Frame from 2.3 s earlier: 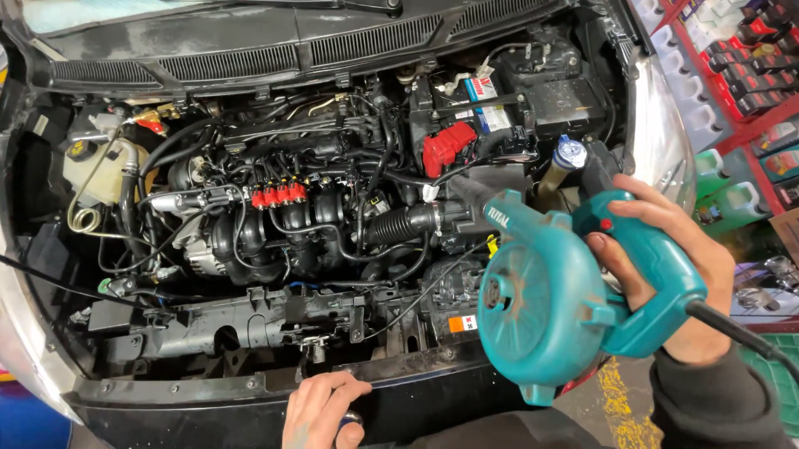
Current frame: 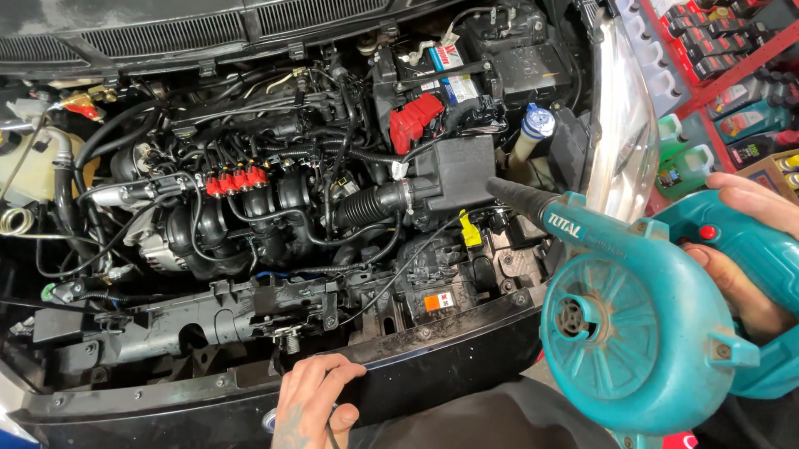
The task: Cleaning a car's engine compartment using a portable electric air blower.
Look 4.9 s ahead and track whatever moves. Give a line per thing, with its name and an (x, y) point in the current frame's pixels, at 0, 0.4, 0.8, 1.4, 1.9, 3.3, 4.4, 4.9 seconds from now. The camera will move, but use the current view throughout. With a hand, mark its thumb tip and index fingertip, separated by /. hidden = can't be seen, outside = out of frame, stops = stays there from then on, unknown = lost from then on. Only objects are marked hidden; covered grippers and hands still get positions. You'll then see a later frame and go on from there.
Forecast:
teal electric air blower: hidden (644, 284) (622, 272) (592, 251) (596, 239) (566, 144) (593, 172) (586, 152)
black power cord: hidden hidden hidden (760, 312) (762, 314) (734, 270) (713, 311) (716, 301)
left hand: (363, 405)/(363, 375) (364, 402)/(363, 374) (361, 405)/(362, 373) (359, 398)/(359, 370) (355, 397)/(358, 369) (361, 376)/(361, 360) (363, 379)/(366, 359) (350, 379)/(363, 359)

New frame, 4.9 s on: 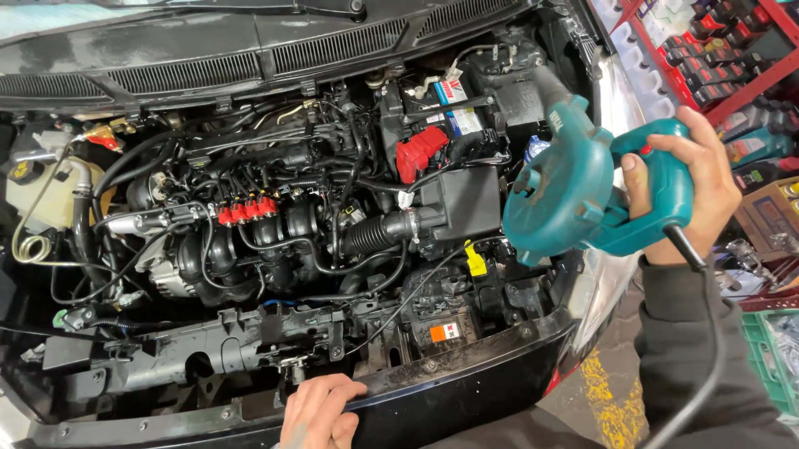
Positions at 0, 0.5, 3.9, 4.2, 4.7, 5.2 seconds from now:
teal electric air blower: (583, 190) (602, 222) (730, 335) (716, 333) (703, 346) (659, 370)
black power cord: (717, 343) (779, 356) outside outside outside outside
left hand: (350, 412)/(364, 391) (360, 392)/(365, 384) (369, 403)/(363, 398) stops
right hand: (626, 162)/(659, 143) (644, 189)/(678, 166) outside (774, 239)/(740, 213) (770, 259)/(733, 216) (700, 318)/(694, 257)

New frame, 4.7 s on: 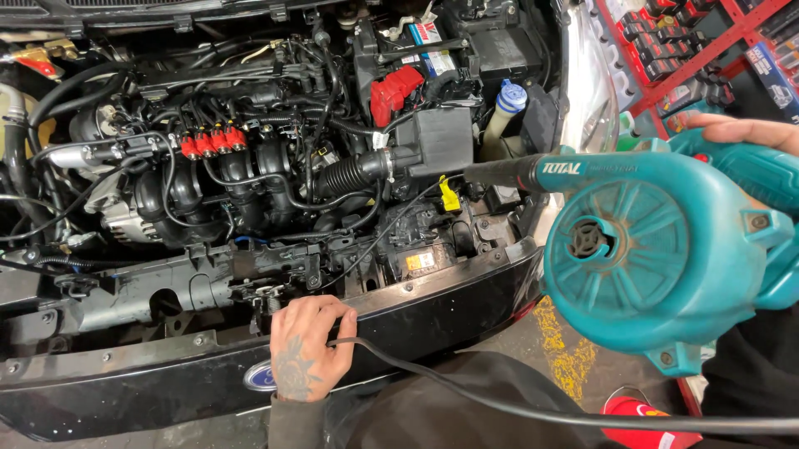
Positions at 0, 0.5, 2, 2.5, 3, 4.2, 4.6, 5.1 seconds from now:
teal electric air blower: (659, 247) (632, 247) hidden hidden (546, 274) (424, 308) (427, 309) (454, 261)
black power cord: (499, 403) (436, 396) (422, 386) (408, 392) (393, 396) (328, 374) (330, 373) (370, 393)
left hand: (352, 313)/(347, 311) (353, 313)/(347, 312) (353, 310)/(347, 315) (348, 311)/(343, 313) (327, 322)/(323, 318) (317, 324)/(312, 318) stops
right hand: (722, 158)/(691, 125) (671, 191)/(668, 137) unknown

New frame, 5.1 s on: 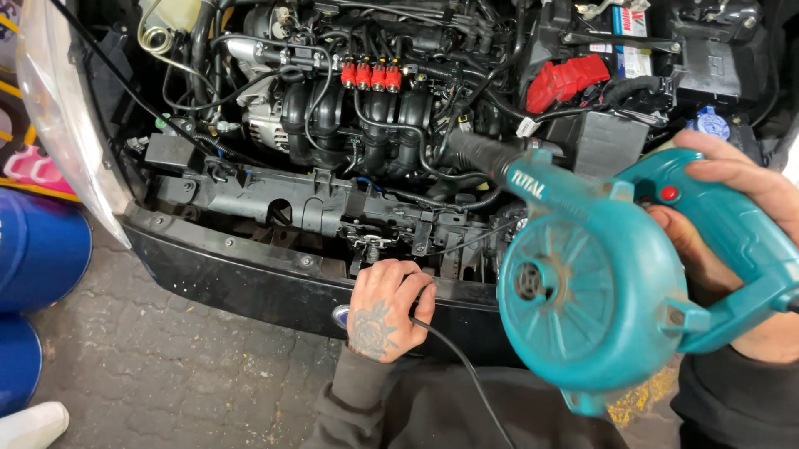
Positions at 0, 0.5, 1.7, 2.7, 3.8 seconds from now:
teal electric air blower: (612, 281) (568, 248) (580, 254) (589, 251) (607, 240)
black power cord: (472, 374) (462, 378) (461, 381) (456, 376) (456, 374)
right hand: (647, 221)/(694, 171) (608, 203)/(663, 157) (623, 206)/(681, 164) (635, 213)/(688, 172) (655, 203)/(710, 169)

